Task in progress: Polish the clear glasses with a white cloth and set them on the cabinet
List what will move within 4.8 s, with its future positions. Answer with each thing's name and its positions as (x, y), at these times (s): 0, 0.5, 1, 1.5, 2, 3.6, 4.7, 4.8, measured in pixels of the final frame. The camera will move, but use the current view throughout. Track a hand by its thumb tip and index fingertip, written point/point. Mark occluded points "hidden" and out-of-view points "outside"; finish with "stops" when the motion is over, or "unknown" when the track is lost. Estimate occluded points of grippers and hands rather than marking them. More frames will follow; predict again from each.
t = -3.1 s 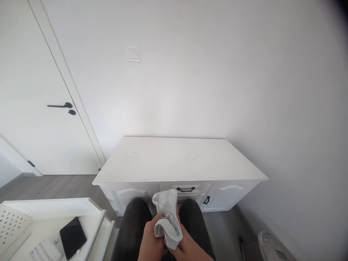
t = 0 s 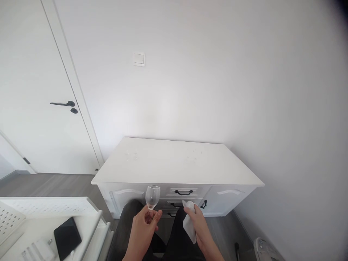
white cloth: (189, 220) (172, 208) (174, 210) (171, 199) (177, 212) (176, 223) hidden hidden
clear stemmed glass: (152, 201) hidden hidden hidden hidden (159, 217) (191, 223) (195, 217)
left hand: (162, 208)/(157, 218) (169, 214)/(169, 231) (181, 225)/(176, 239) (176, 216)/(170, 231) unknown
right hand: (186, 205)/(186, 205) (184, 206)/(174, 202) (181, 210)/(176, 198) (171, 195)/(172, 189) (171, 210)/(177, 199) (172, 213)/(171, 220) (172, 219)/(170, 219) (176, 216)/(174, 218)

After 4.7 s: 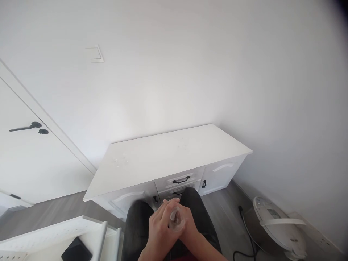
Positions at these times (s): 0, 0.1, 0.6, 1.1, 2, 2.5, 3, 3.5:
white cloth: hidden hidden (188, 160) (191, 163) (218, 223) (210, 221) (202, 220) (180, 190)
clear stemmed glass: (175, 218) (178, 211) (188, 155) (188, 148) (183, 149) stops
clear stemmed glass: (116, 163) (116, 163) (116, 163) (116, 163) (116, 163) (115, 164) (125, 166) (156, 188)
left hand: (180, 217)/(178, 203) (185, 215)/(182, 199) (166, 214)/(165, 211) (157, 221)/(157, 227) (105, 169)/(109, 168) (105, 160)/(116, 161) (119, 167)/(123, 162) (159, 190)/(156, 182)
right hand: (167, 214)/(165, 214) (171, 209)/(169, 212) (184, 161)/(186, 165) (187, 154)/(190, 155) (214, 215)/(214, 214) unknown

